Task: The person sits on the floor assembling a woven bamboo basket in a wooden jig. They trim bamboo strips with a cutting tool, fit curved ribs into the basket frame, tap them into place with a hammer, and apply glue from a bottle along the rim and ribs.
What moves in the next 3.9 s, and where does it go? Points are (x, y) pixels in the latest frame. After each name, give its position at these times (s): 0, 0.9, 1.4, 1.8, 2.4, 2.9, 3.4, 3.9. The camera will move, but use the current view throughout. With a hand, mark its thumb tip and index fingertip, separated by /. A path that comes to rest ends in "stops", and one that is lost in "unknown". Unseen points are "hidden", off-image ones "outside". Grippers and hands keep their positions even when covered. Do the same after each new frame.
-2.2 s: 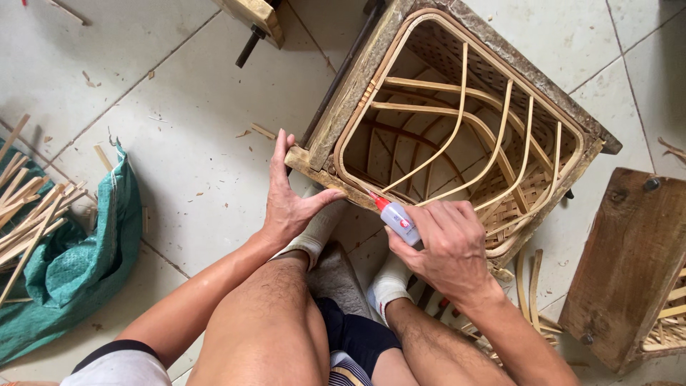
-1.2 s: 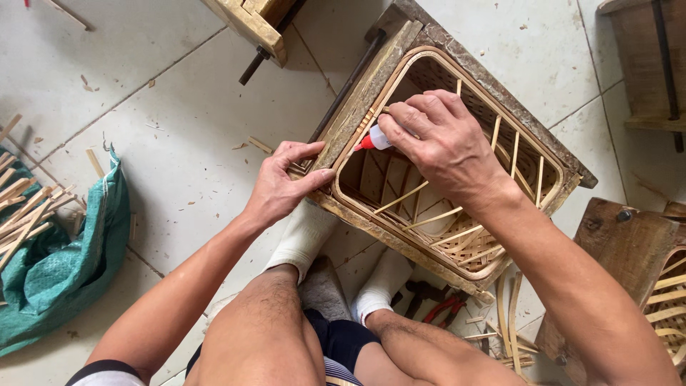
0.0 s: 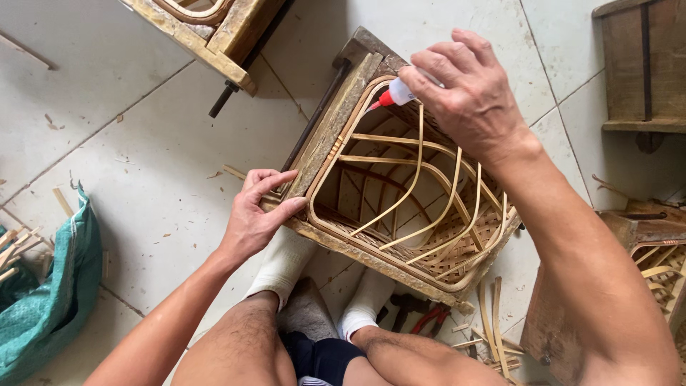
small white glue bottle with red nozzle: (400, 91) (464, 100) (442, 125) (490, 152) (502, 172) (467, 149) (485, 164) (508, 183)
left hand: (302, 204)/(296, 174) (298, 205)/(293, 173) (297, 204)/(291, 171) (291, 203)/(286, 167) (308, 182)/(296, 126) (310, 184)/(303, 131) (306, 184)/(298, 131) (300, 183)/(292, 130)
right hand: (418, 76)/(409, 72) (452, 115)/(468, 89) (436, 137)/(452, 114) (478, 163)/(499, 142) (488, 184)/(515, 164) (461, 159)/(481, 142) (484, 174)/(501, 159) (505, 192)/(523, 178)

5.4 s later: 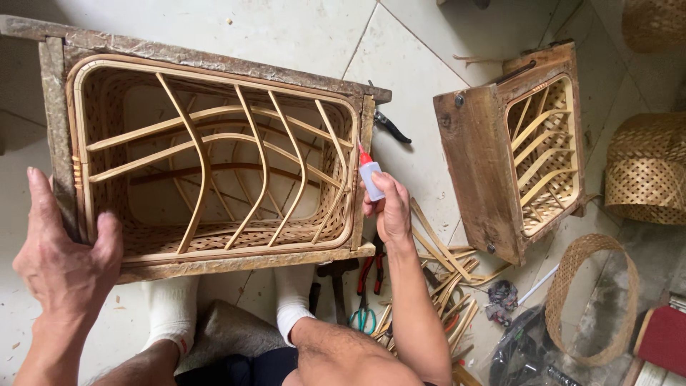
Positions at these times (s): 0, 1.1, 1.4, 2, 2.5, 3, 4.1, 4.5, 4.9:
small white glue bottle with red nozzle: (371, 178) (371, 254) (362, 258) (364, 266) (364, 268) (331, 270) (259, 268) (220, 266) (209, 225)
left hand: (105, 216)/(24, 172) (92, 219)/(27, 183) (89, 222)/(25, 181) (157, 277)/(153, 289) (178, 268)/(185, 286) (189, 266)/(194, 276) (188, 263)/(198, 269) (174, 263)/(188, 270) (149, 263)/(169, 277)
right hand: (380, 174)/(367, 183) (375, 251)/(363, 259) (369, 257)/(359, 264) (361, 277)/(372, 254) (362, 275)/(366, 255) (333, 278)/(334, 257) (257, 279)/(259, 254) (222, 278)/(223, 254) (213, 240)/(204, 211)

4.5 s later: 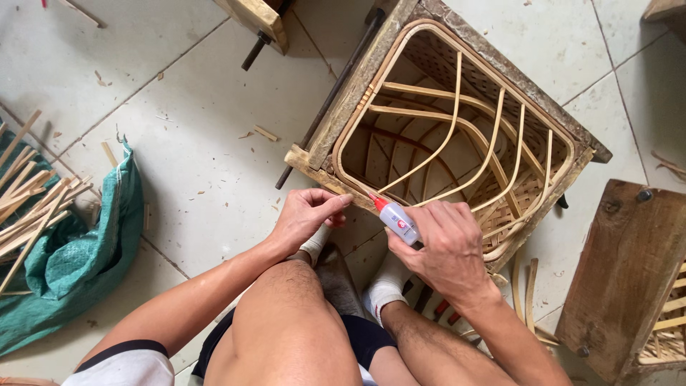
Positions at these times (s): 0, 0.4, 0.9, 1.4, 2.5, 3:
small white glue bottle with red nozzle: (398, 221) (410, 185) (386, 120) (395, 90) (436, 20) (491, 86)
left hand: (346, 198)/(344, 209) (333, 188)/(331, 206) (333, 178)/(331, 201) (333, 182)/(331, 203) (327, 192)/(327, 207) (322, 196)/(325, 205)
right hand: (393, 232)/(408, 213) (403, 198)/(415, 172) (408, 113)/(393, 94) (420, 83)/(403, 69) (454, 6)/outside (481, 102)/(503, 75)

